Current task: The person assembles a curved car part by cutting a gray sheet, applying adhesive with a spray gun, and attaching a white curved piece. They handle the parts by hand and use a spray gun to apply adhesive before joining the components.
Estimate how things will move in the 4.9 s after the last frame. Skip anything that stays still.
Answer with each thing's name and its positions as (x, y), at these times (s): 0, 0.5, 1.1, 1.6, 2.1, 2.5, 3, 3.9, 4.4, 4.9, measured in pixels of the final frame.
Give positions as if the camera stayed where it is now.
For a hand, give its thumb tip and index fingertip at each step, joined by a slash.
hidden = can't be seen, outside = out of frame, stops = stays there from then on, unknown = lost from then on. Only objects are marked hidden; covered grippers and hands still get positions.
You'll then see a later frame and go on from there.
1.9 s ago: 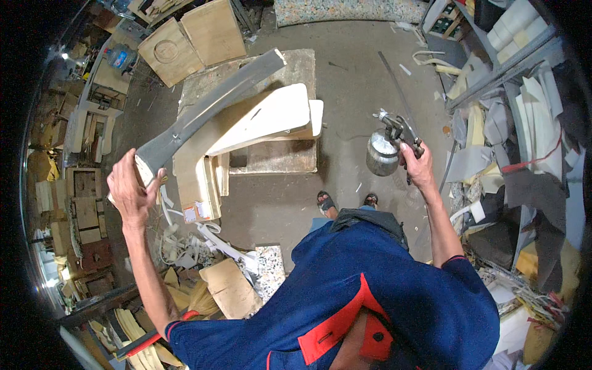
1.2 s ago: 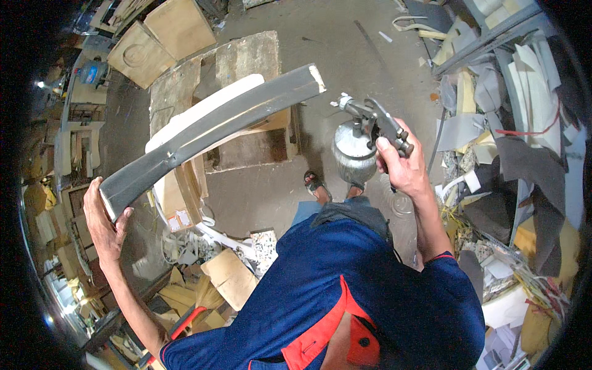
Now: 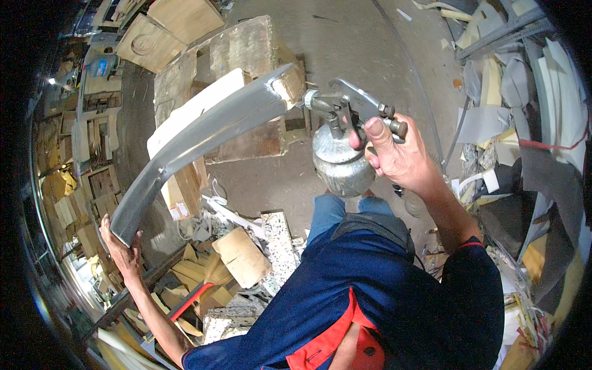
gray foam-covered L-shaped panel: (196, 141) (199, 137) (199, 136) (195, 136) (195, 137) (190, 137) (213, 135) (179, 165) (186, 171) (175, 165)
metal spray gun with canister: (345, 142) (357, 126) (361, 138) (358, 161) (360, 145) (365, 155) (384, 157) (337, 172) (331, 155) (411, 150)
left hand: (133, 230)/(105, 218) (133, 232)/(105, 220) (131, 230)/(102, 218) (130, 229)/(102, 216) (132, 228)/(103, 216) (123, 220)/(90, 208) (215, 171)/(203, 134) (185, 199)/(160, 180) (189, 199)/(163, 181) (178, 187)/(155, 156)
right hand: (364, 117)/(355, 135) (370, 94)/(368, 122) (368, 110)/(366, 132) (383, 144)/(366, 151) (381, 139)/(368, 143) (388, 141)/(375, 149) (406, 143)/(393, 151) (369, 171)/(355, 167) (340, 145)/(351, 153) (455, 152)/(423, 148)

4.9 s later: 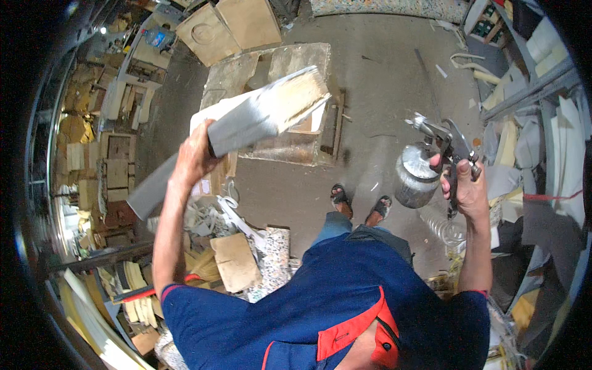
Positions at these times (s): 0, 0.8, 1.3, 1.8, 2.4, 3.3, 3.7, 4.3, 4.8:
gray foam-covered L-shaped panel: (227, 134) (227, 112) (218, 110) stops
metal spray gun with canister: (427, 165) (437, 179) (428, 180) (423, 176) stops
left hand: (220, 155)/(213, 120) (251, 123)/(245, 81) (246, 191)/(235, 178) (305, 285)/(297, 282) (291, 262)/(286, 258) (350, 270)/(353, 263) (361, 329)/(362, 324) (387, 353)/(390, 348) (398, 361)/(399, 357)
right hand: (460, 158)/(437, 163) (443, 193)/(442, 188) (428, 188)/(431, 188) (422, 184)/(423, 187) (414, 205)/(417, 207) (303, 330)/(301, 326) (301, 355)/(298, 350) (310, 366)/(310, 362) outside

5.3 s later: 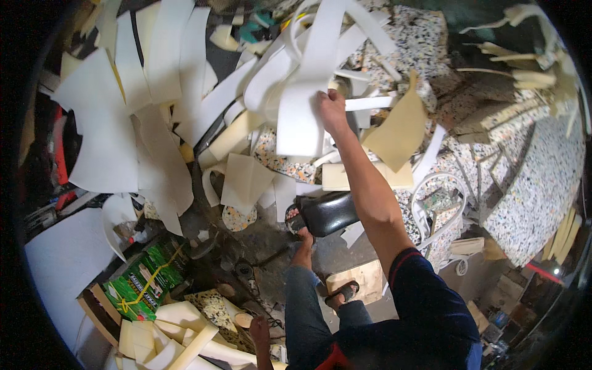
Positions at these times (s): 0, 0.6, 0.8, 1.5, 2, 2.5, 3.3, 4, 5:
long white foam strip: (313, 79) (470, 369) (476, 367) outside outside outside outside outside outside
left hand: (266, 320)/(262, 316) (485, 354)/(505, 339) (483, 362)/(481, 358) outside outside outside outside outside outside
right hand: (318, 95)/(320, 92) (490, 354)/(491, 347) outside outside outside outside outside outside outside

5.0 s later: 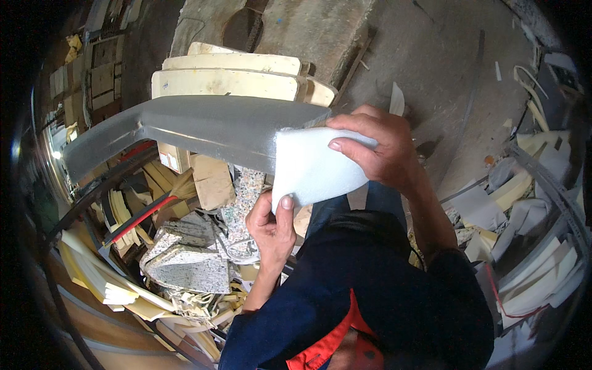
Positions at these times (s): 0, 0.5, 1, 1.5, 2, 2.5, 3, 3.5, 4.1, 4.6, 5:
gray foam-covered L-shaped panel: (190, 127) (190, 127) (190, 127) (190, 127) (190, 127) (190, 127) (190, 122) (193, 123) (194, 120) (184, 122) (193, 97)
long white foam strip: (322, 165) (318, 168) (316, 164) (316, 161) (317, 153) (320, 146) (323, 149) (318, 150) (311, 152) (293, 142) (299, 150)
left hand: (285, 196)/(288, 197) (284, 200)/(283, 194) (286, 203)/(282, 194) (285, 200)/(286, 194) (288, 204)/(283, 187) (216, 120)/(217, 90) (321, 174)/(258, 107) (311, 161)/(263, 115) (311, 161)/(262, 116) (280, 158)/(242, 95) (236, 148)/(211, 86)
right hand: (336, 144)/(333, 125) (341, 158)/(341, 140) (335, 148)/(335, 130) (334, 147)/(333, 117) (288, 235)/(282, 158) (266, 229)/(287, 154) (344, 139)/(355, 88) (343, 128)/(349, 119) (333, 123)/(333, 113) (334, 109)/(332, 98) (305, 177)/(340, 108)

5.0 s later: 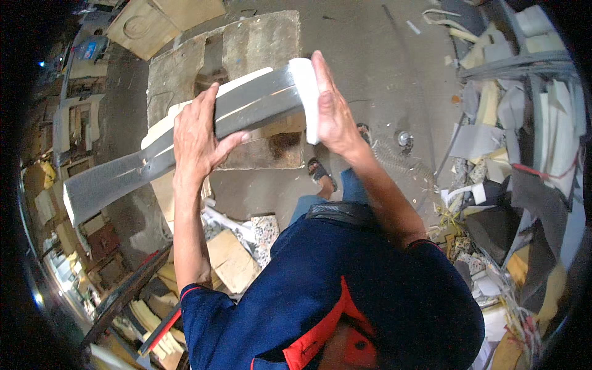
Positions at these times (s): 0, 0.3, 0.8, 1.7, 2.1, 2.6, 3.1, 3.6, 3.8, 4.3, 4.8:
gray foam-covered L-shaped panel: (190, 134) (170, 157) (169, 157) (168, 159) (158, 162) (58, 178) (106, 175) (162, 155) (150, 158) (169, 163) (167, 160)
long white foam strip: (307, 97) (308, 94) (316, 91) (324, 80) (317, 96) hidden hidden (117, 118) (103, 129) (129, 126) (127, 109)
left hand: (250, 137)/(215, 85) (255, 127)/(224, 84) (258, 124)/(226, 85) (257, 123)/(224, 81) (236, 120)/(207, 78) unknown
right hand: (324, 100)/(320, 60) (319, 77)/(322, 41) (319, 55)/(316, 34) (338, 43)/(310, 47) (423, 56)/(408, 43) (300, 157)/(308, 104) (252, 122)/(270, 35) (229, 81)/(216, 37) (218, 78)/(207, 38) (217, 85)/(197, 42) (199, 125)/(197, 56)

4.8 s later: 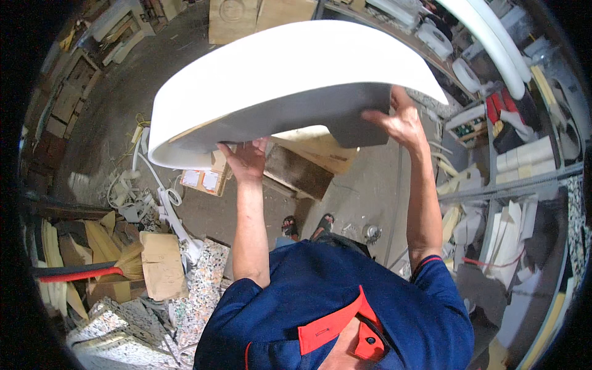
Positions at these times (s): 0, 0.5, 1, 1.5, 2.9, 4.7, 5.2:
gray foam-covered L-shaped panel: (301, 113) (316, 116) (307, 107) (305, 134) (321, 150) (409, 161) (409, 161)
long white foam strip: (296, 60) (299, 66) (287, 43) (355, 132) (488, 189) (423, 157) hidden
left hand: (217, 144)/(241, 126) (219, 147)/(240, 128) (220, 129)/(240, 112) (280, 45)/(271, 52) (349, 138)/(349, 131) (424, 194)/(429, 179) (330, 279)/(328, 264)
right hand: (365, 116)/(378, 89) (383, 112)/(392, 91) (396, 118)/(408, 95) (352, 201)/(376, 164) (532, 253)/(533, 253) (372, 258)/(374, 258) (361, 242)/(365, 245)

